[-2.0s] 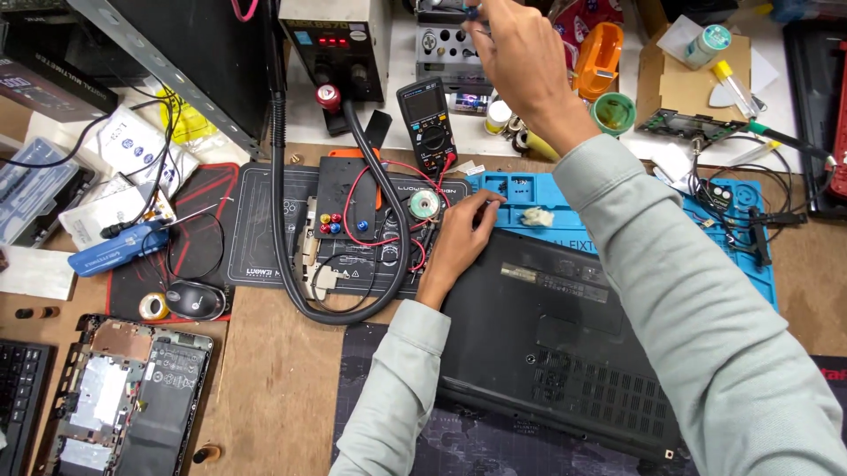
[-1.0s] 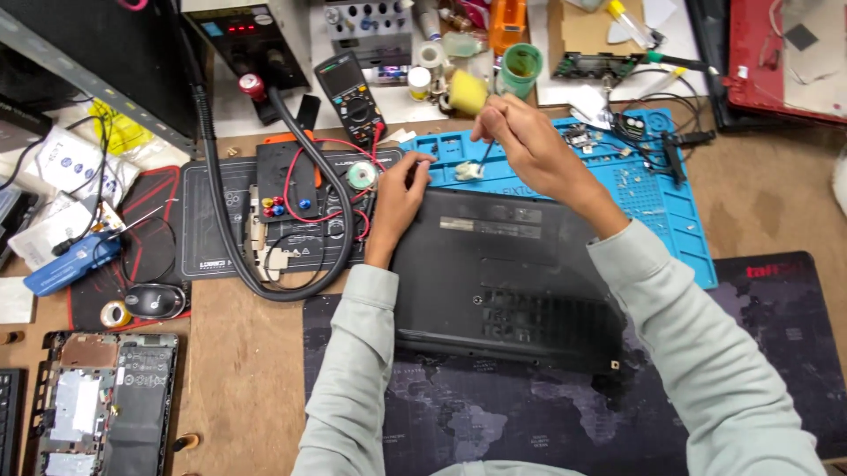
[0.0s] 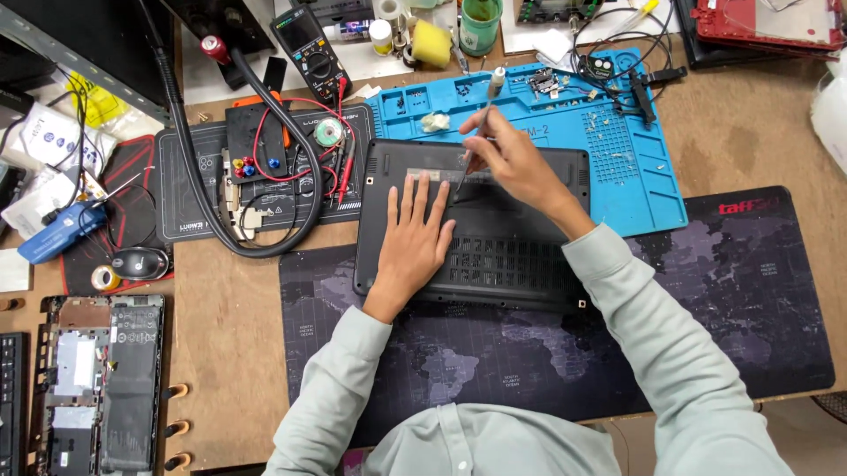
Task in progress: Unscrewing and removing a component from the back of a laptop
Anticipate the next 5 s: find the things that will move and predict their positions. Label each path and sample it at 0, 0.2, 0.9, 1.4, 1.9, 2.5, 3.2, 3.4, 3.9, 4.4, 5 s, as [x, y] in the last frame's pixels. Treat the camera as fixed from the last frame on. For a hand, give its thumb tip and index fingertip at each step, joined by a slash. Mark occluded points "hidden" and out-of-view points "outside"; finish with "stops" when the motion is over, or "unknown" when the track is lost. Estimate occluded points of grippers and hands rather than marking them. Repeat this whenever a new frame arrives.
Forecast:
thin metal pry tool: [472, 152] [454, 162] [424, 162] [426, 157] [424, 164] [425, 166] [428, 163] [429, 164] [434, 161] [471, 154] [491, 167]
left hand: [454, 221]/[450, 181] [454, 223]/[447, 184] [455, 222]/[440, 190] [453, 221]/[437, 180] [465, 227]/[442, 186] [469, 232]/[441, 186] [470, 231]/[455, 206] [473, 227]/[455, 207] [475, 231]/[453, 206] [482, 235]/[453, 208] [484, 236]/[455, 210]
right hand: [468, 139]/[462, 130] [445, 154]/[440, 131] [418, 170]/[401, 114] [414, 128]/[401, 96] [404, 139]/[396, 121] [405, 144]/[398, 117] [412, 139]/[418, 139] [412, 141]/[421, 142] [414, 128]/[422, 128] [470, 113]/[473, 111] [480, 154]/[491, 151]

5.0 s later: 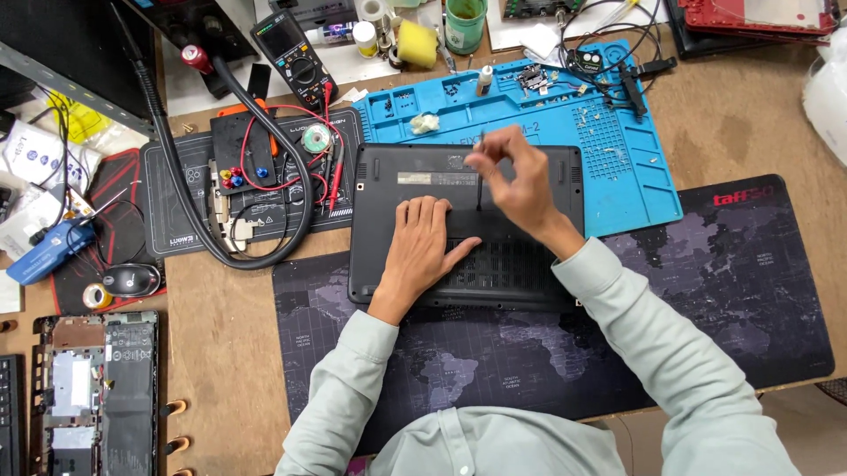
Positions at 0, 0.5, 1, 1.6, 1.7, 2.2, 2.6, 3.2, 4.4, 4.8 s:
thin metal pry tool: [480, 169] [486, 151] [480, 155] [527, 165] [525, 165] [512, 150] [496, 158] [522, 145] [530, 158] [510, 159]
left hand: [477, 239]/[447, 213] [480, 237]/[444, 209] [500, 239]/[472, 203] [505, 241]/[475, 213] [508, 238]/[475, 213] [514, 238]/[474, 214] [513, 241]/[482, 204] [507, 233]/[487, 242] [509, 237]/[487, 207] [515, 239]/[488, 209]
right hand: [469, 156]/[480, 153] [478, 122]/[492, 85] [468, 127]/[480, 95] [525, 137]/[531, 125] [520, 139]/[526, 126] [504, 123]/[511, 91] [480, 132]/[478, 102] [517, 105]/[520, 92] [528, 131]/[534, 125] [501, 128]/[510, 127]

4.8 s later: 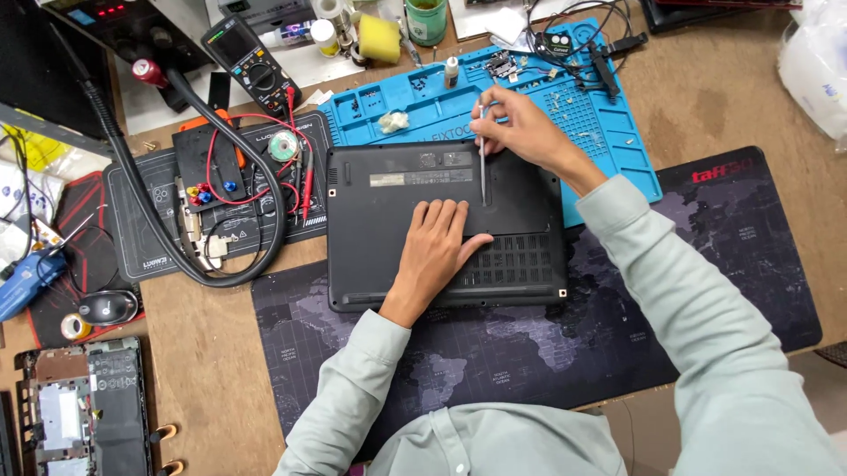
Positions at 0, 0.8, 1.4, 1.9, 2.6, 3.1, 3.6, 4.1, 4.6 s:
thin metal pry tool: [482, 153] [534, 163] [583, 225] [599, 215] [596, 194] [594, 196] [592, 198] [593, 197] [588, 178]
right hand: [469, 122]/[478, 120] [558, 131]/[570, 135] [599, 251]/[588, 214] [608, 224]/[601, 214] [606, 194]/[603, 198] [592, 188]/[576, 192] [594, 191]/[585, 190] [590, 201]/[586, 190] [589, 180]/[581, 178]

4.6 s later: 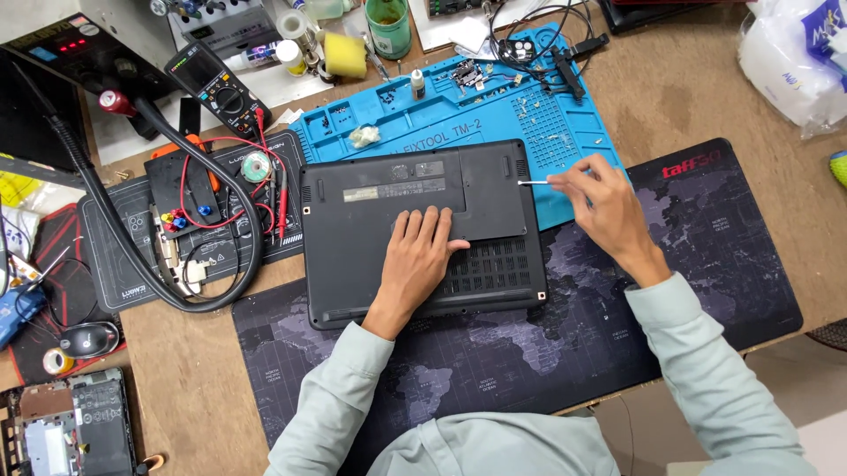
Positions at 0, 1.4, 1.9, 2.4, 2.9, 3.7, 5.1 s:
thin metal pry tool: [556, 182] [579, 152] [548, 170] [562, 166] [552, 176] [566, 178] [566, 178]
black L-shaped laptop access cover: [492, 209] [488, 182] [489, 196] [490, 196] [490, 186] [499, 197] [675, 163]
left hand: [469, 242]/[445, 212] [408, 222]/[425, 196] [411, 221]/[435, 197] [412, 224]/[437, 202] [414, 225]/[430, 205] [412, 225]/[430, 203] [589, 185]/[594, 155]
right hand: [558, 184]/[550, 183] [585, 160]/[579, 155] [551, 174]/[545, 165] [560, 168]/[556, 163] [551, 171]/[547, 165] [510, 225]/[557, 158] [681, 133]/[714, 108]

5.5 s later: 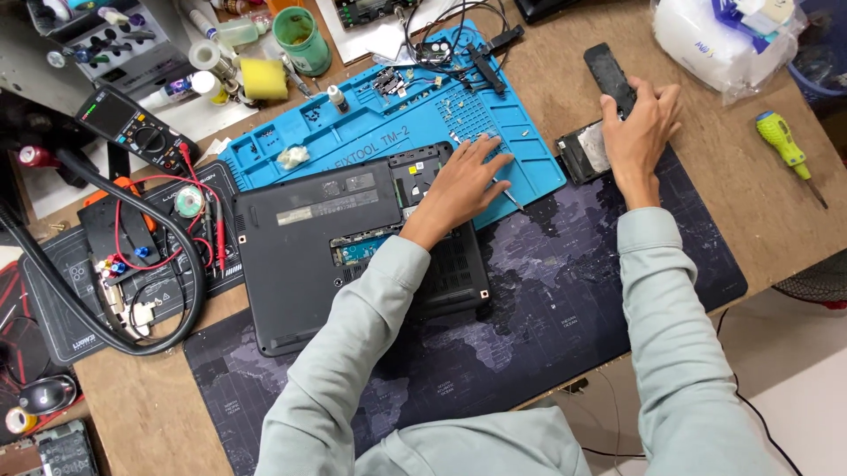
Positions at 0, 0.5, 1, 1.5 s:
thin metal pry tool: [500, 185] [500, 185] [468, 165] [460, 193]
left hand: [507, 185]/[510, 156] [477, 196]/[473, 159] [397, 219]/[389, 176] [331, 277]/[316, 238]
right hand: [605, 98]/[628, 81] [498, 167]/[502, 143] [478, 174]/[471, 155] [465, 204]/[473, 201]

